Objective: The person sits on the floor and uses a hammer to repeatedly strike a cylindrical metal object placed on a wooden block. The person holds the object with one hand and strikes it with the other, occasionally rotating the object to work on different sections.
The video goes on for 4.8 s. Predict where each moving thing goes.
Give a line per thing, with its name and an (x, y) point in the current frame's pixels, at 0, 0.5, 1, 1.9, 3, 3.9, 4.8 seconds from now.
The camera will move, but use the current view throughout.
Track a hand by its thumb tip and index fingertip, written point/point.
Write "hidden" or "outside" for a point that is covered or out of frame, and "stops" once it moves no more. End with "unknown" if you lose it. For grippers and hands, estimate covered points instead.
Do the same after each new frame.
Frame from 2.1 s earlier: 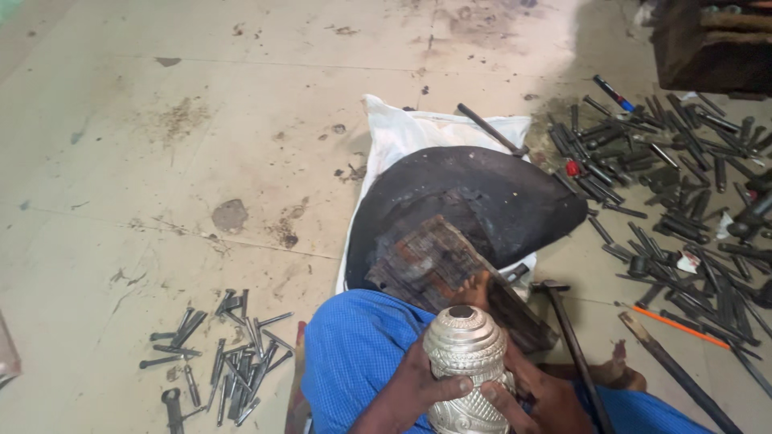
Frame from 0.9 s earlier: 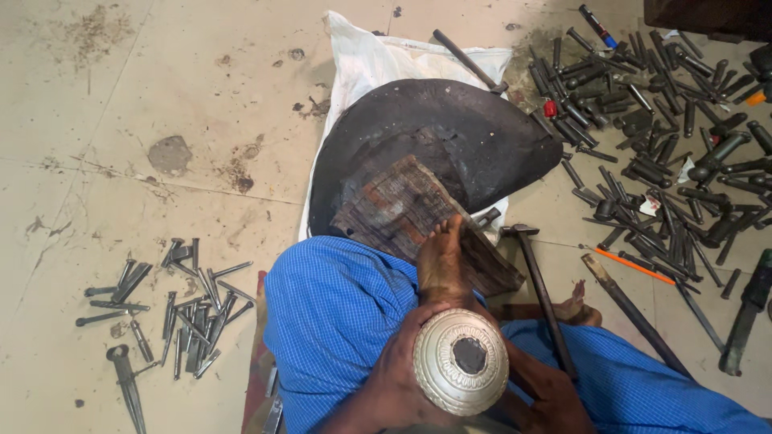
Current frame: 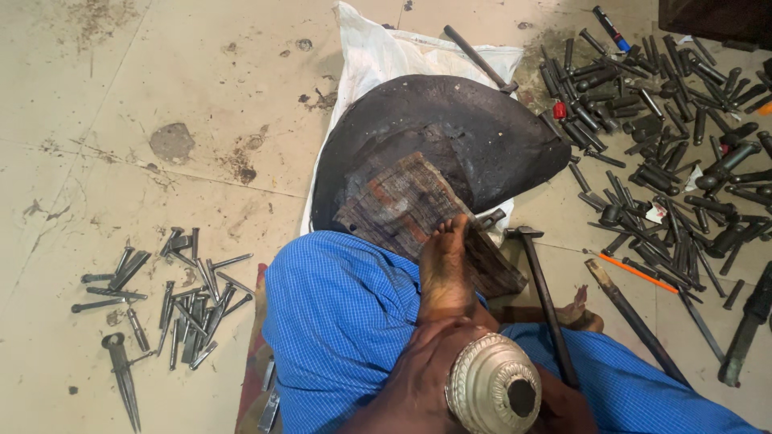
embossed silver vessel: (492, 385) (495, 378) (428, 248) (411, 237) stops
dark-handled hammer: (545, 299) (545, 299) (545, 299) (545, 299) (545, 299) (567, 162) (412, 109)
short steel punch: (268, 375) (268, 375) (268, 375) (268, 375) (268, 375) hidden (404, 187)
left hand: (489, 414)/(479, 328) (480, 399)/(489, 316) (394, 264)/(447, 204) (409, 285)/(376, 210) (181, 350)/(175, 337) (256, 227)/(270, 215) (394, 185)/(383, 164)
right hand: (523, 399)/(520, 356) (509, 363)/(501, 325) (408, 277)/(459, 219) (454, 303)/(463, 309) (444, 266)/(455, 263) (590, 230)/(603, 186) (490, 155)/(492, 119)

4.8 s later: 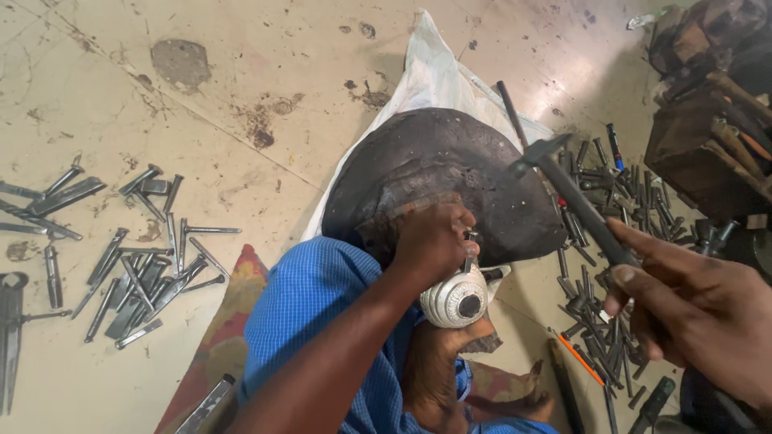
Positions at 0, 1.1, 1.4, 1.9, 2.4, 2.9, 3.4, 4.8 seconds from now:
dark-handled hammer: (584, 213) (513, 247) (503, 243) (547, 171) (579, 184) (565, 247) (527, 249) (448, 198)
short steel punch: (469, 247) (452, 248) (445, 252) (455, 248) (467, 247) (475, 246) (461, 247) (432, 259)
left hand: (478, 250)/(473, 225) (457, 254)/(450, 217) (450, 255)/(441, 217) (460, 250)/(451, 210) (474, 246)/(470, 205) (484, 249)/(480, 209) (467, 253)/(461, 209) (433, 264)/(413, 223)
right hand: (620, 278)/(615, 238) (605, 283)/(598, 242) (602, 277)/(581, 241) (606, 263)/(591, 217) (616, 272)/(611, 233) (616, 294)/(610, 259) (611, 300)/(594, 256) (549, 298)/(526, 246)

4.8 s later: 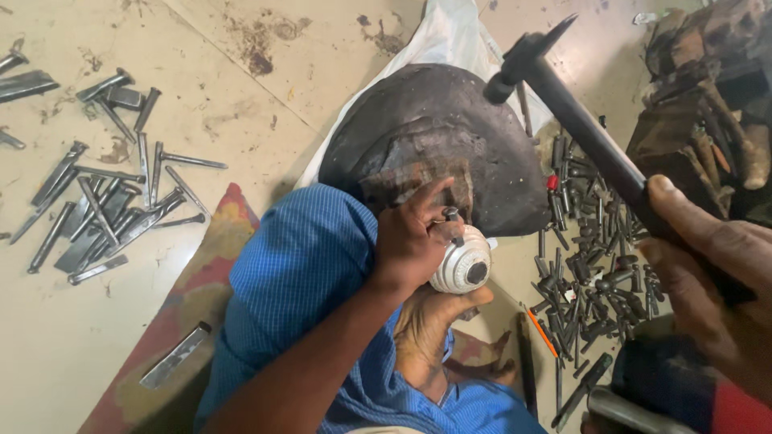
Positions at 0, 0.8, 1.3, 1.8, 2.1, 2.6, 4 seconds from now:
embossed silver vessel: (460, 259) (460, 259) (460, 259) (460, 259) (460, 259) (469, 260) (488, 260)
dark-handled hammer: (591, 139) (535, 188) (635, 246) (691, 220) (621, 308) (552, 351) (558, 364)
short steel punch: (452, 221) (432, 233) (504, 213) (515, 206) (560, 225) hidden hidden
left hand: (461, 225)/(447, 179) (440, 236)/(425, 196) (511, 213)/(511, 177) (527, 208)/(529, 181) (569, 221)/(568, 211) (559, 285)/(576, 254) (581, 315)/(524, 258)
right hand: (609, 267)/(596, 212) (622, 281)/(612, 239) (656, 319)/(663, 273) (670, 322)/(691, 283) (573, 359)/(587, 329) (508, 388)/(504, 374) (513, 392)/(508, 379)

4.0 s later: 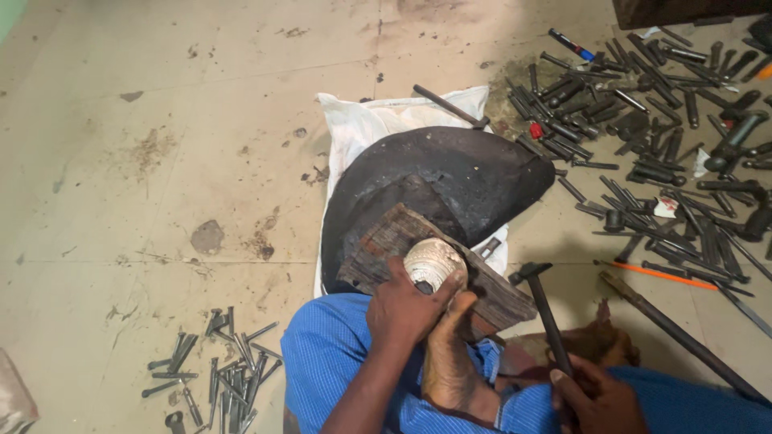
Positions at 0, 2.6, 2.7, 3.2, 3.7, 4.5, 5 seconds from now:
dark-handled hammer: (548, 319) hidden (531, 327) (531, 327) (531, 327) (470, 234) (438, 222)
flat steel chisel: hidden hidden hidden hidden (299, 380) (413, 259) (418, 251)
left hand: (457, 277)/(397, 263) outside (298, 368)/(305, 364) (418, 282)/(434, 282) (400, 293)/(420, 285) (376, 268)/(361, 260) (379, 265)/(367, 250)

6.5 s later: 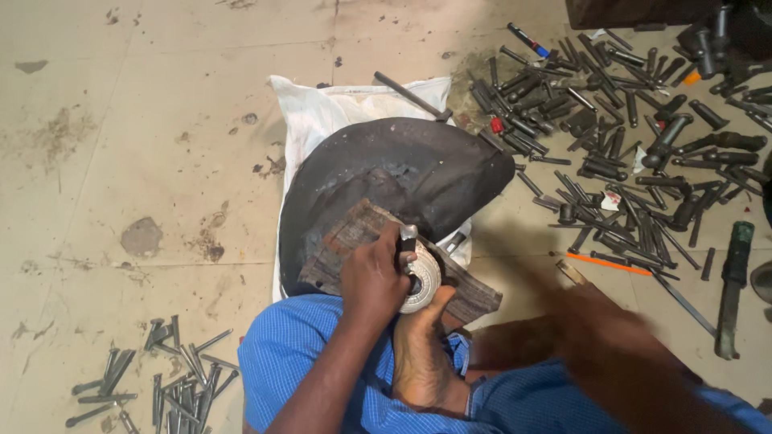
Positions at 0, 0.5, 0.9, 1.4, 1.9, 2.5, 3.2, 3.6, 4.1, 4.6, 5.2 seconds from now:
embossed silver vessel: (416, 280) (416, 280) (416, 280) (416, 280) (416, 280) (416, 280) (416, 280) (416, 280) (412, 275) (396, 283) (392, 280)
dark-handled hammer: (513, 247) (599, 205) (635, 243) (528, 261) (547, 291) (584, 316) (520, 318) (581, 328) (465, 267) (409, 233) (503, 268)
flat steel chisel: (408, 240) (418, 242) (425, 241) (440, 248) (449, 251) (455, 259) (470, 266) (441, 224) (381, 217) (332, 282) (348, 228)
left hand: (405, 257)/(399, 232) (414, 255)/(410, 233) (415, 256)/(419, 226) (423, 262)/(436, 234) (434, 264)/(445, 241) (442, 267)/(461, 241) (454, 275)/(471, 252) (434, 251)/(441, 231) (384, 214)/(399, 227) (328, 277)/(346, 264) (367, 247)/(352, 224)
right hand: (548, 325)/(531, 281) (579, 328)/(587, 275) (587, 338)/(592, 293) (573, 355)/(578, 319) (545, 377)/(557, 335) (548, 392)/(558, 347) (549, 396)/(565, 362) (556, 387)/(564, 358) (427, 327)/(459, 300) (392, 309)/(401, 266) (504, 318)/(507, 290)

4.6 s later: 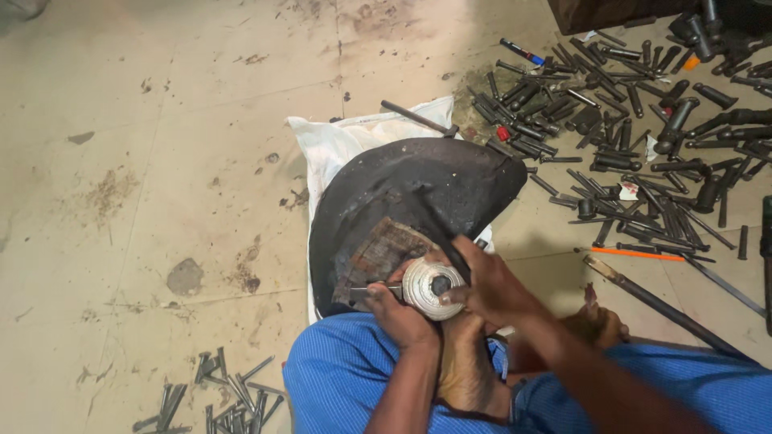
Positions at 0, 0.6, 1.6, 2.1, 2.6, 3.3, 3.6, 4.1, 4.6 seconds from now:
dark-handled hammer: (442, 235) (537, 256) (549, 251) (669, 196) (553, 276) (621, 302) (610, 324) (602, 334) (484, 278)
flat steel chisel: (374, 292) (384, 237) (448, 233) (458, 240) (470, 246) (482, 258) (482, 267) (461, 243) (407, 236)
left hand: (370, 286)/(384, 274) (404, 253)/(387, 233) (443, 245)/(443, 230) (449, 255)/(458, 225) (466, 256)/(470, 239) (468, 265)/(493, 243) (467, 270)/(494, 251) (449, 255)/(464, 238) (411, 238)/(414, 236)
right hand: (435, 307)/(438, 266) (546, 303)/(545, 277) (578, 302)/(570, 271) (637, 320)/(638, 282) (627, 342)/(631, 304) (607, 373)/(615, 346) (594, 396)/(602, 374) (569, 389)/(580, 361) (451, 328)/(479, 298)

